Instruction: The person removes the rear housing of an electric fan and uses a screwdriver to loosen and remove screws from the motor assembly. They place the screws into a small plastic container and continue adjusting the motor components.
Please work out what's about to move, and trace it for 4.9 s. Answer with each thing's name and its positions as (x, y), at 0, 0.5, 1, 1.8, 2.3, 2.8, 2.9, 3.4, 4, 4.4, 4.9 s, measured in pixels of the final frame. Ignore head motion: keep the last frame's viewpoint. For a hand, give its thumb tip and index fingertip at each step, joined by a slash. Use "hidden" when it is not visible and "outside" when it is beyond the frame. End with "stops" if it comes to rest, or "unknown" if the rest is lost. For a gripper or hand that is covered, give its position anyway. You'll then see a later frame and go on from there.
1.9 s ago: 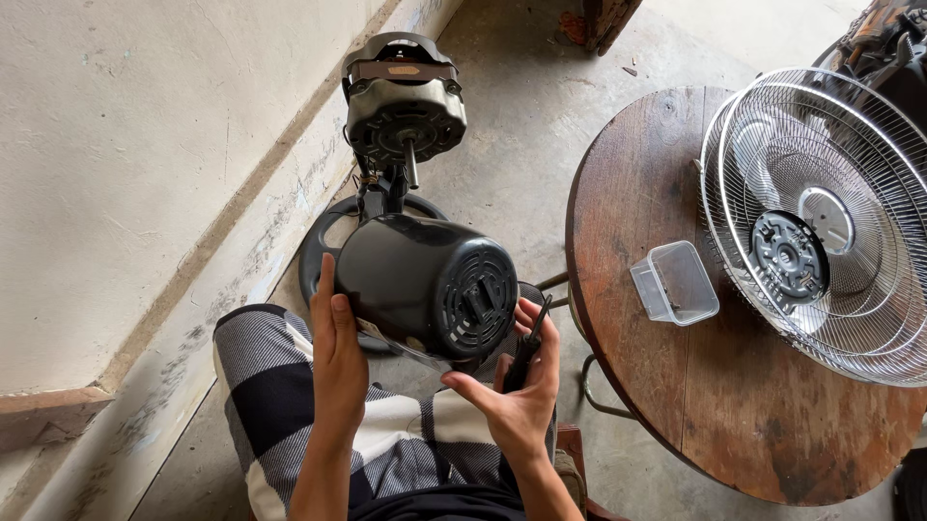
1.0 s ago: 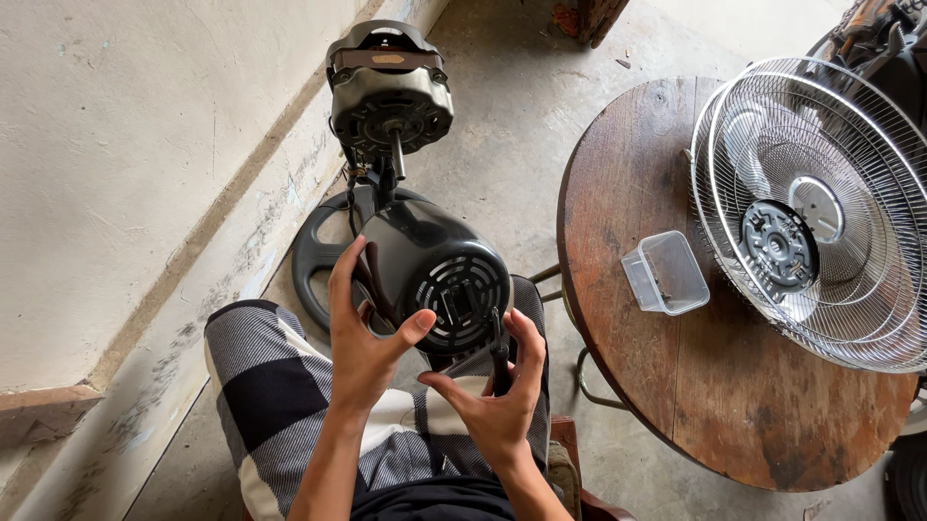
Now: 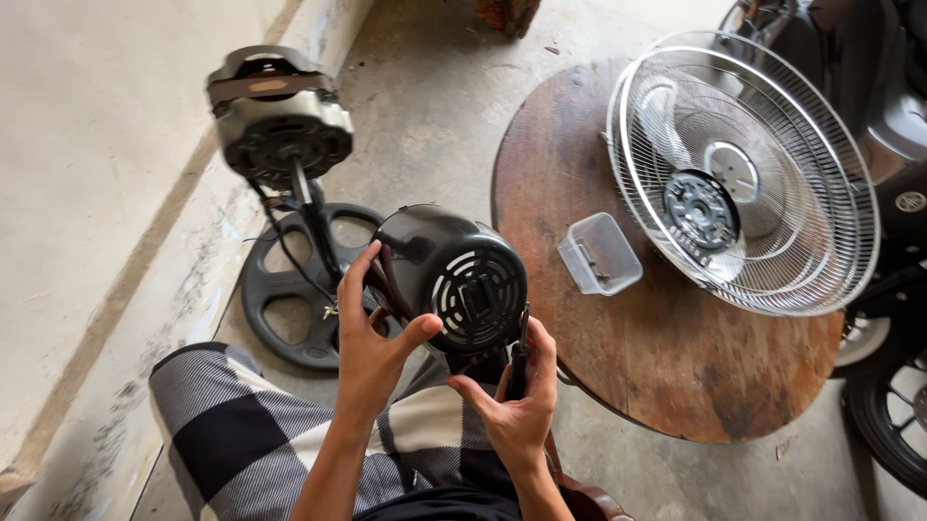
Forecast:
black plastic motor housing: (450, 281) (572, 270) (671, 265) (764, 256) (764, 252) (797, 248) (805, 248) stops
black-handled screwdriver: (520, 355) (647, 346) (743, 348) (821, 334) (812, 333) (839, 346) (831, 349) (776, 326) (616, 273) (511, 258) (433, 253)
left hand: (440, 321)/(376, 246) (574, 304)/(541, 225) (675, 310)/(698, 227) (769, 295)/(833, 213) (771, 289)/(835, 221) (770, 270)/(798, 223) (768, 273)/(795, 231) (721, 280)/(738, 246) (549, 251)/(551, 215) (405, 237)/(397, 213) (302, 202)/(288, 174)
right hand: (447, 377)/(521, 314) (596, 349)/(657, 314) (721, 345)/(736, 327) (814, 316)/(807, 311) (801, 321)/(805, 311) (822, 333)/(835, 322) (816, 337)/(827, 327) (758, 318)/(769, 303) (599, 274)/(606, 251) (502, 263)/(507, 238) (419, 263)/(426, 233)

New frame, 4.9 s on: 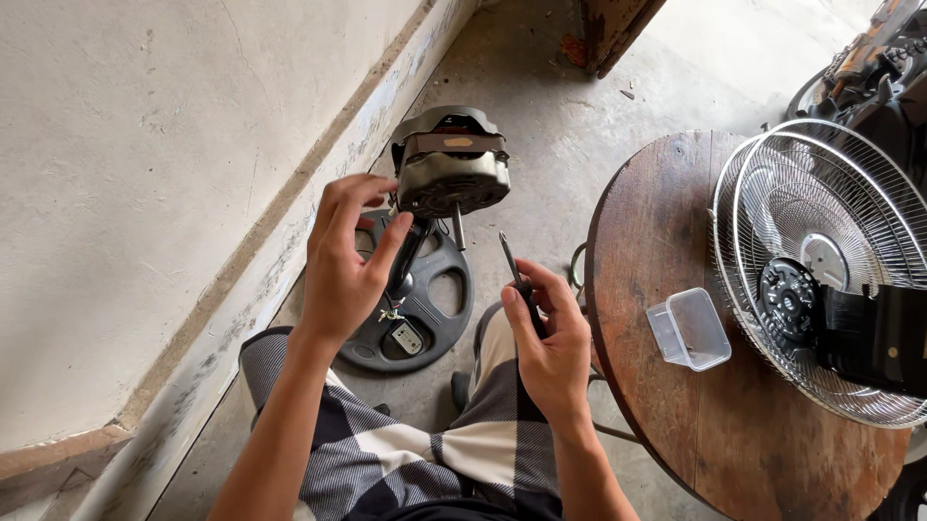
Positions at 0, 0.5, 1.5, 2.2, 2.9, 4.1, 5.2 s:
black-handled screwdriver: (521, 285) (485, 261) (512, 221) (518, 190) (516, 191) (514, 179) (511, 183)
metal fan motor: (450, 161) (446, 154) (443, 142) stops
left hand: (407, 218)/(397, 187) (418, 181)/(404, 116) (411, 181)/(417, 146) (430, 176)/(429, 157) (431, 186)/(428, 170) (425, 177)/(426, 162) (426, 178)/(424, 164)
right hand: (506, 293)/(516, 263) (469, 268)/(478, 239) (507, 238)/(508, 207) (512, 201)/(509, 176) (508, 201)/(500, 179) stops

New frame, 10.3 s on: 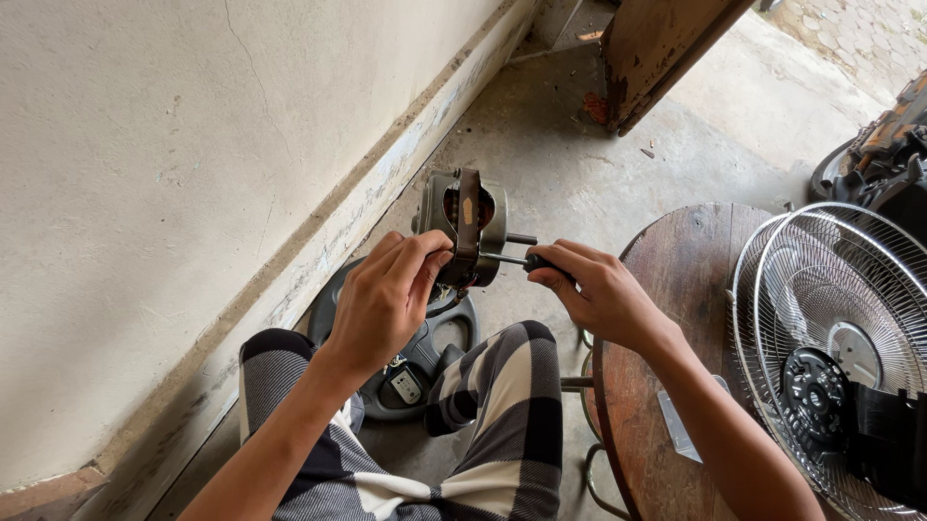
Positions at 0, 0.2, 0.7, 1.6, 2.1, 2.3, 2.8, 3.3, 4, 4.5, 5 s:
left hand: (446, 258)/(446, 246) (444, 260)/(444, 247) (441, 267)/(442, 246) stops

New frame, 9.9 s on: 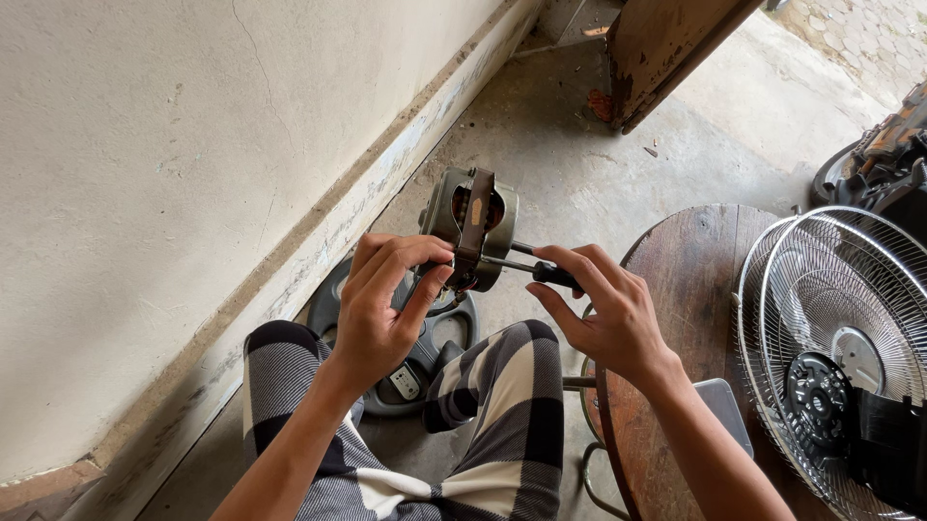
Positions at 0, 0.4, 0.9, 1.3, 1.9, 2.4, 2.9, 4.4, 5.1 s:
black-handled screwdriver: (539, 271) (537, 270) (538, 272) (540, 272) (538, 274) (538, 273) (538, 274) (587, 373) (634, 421)
small metal nut: hidden hidden hidden hidden hidden (453, 266) (453, 263) (538, 374) hidden
left hand: (446, 273)/(447, 259) (446, 272)/(445, 258) (445, 273)/(446, 259) (447, 274)/(446, 259) (447, 272)/(445, 260) (450, 274)/(447, 263) (451, 274)/(449, 262) (535, 379)/(538, 364) (606, 435)/(616, 414)
right hand: (532, 292)/(539, 251) (534, 288)/(535, 256) (532, 290)/(536, 256) (537, 287)/(539, 256) (533, 293)/(536, 262) (535, 288)/(538, 256) (533, 292)/(538, 259) (561, 382)/(551, 373) (610, 430)/(595, 419)

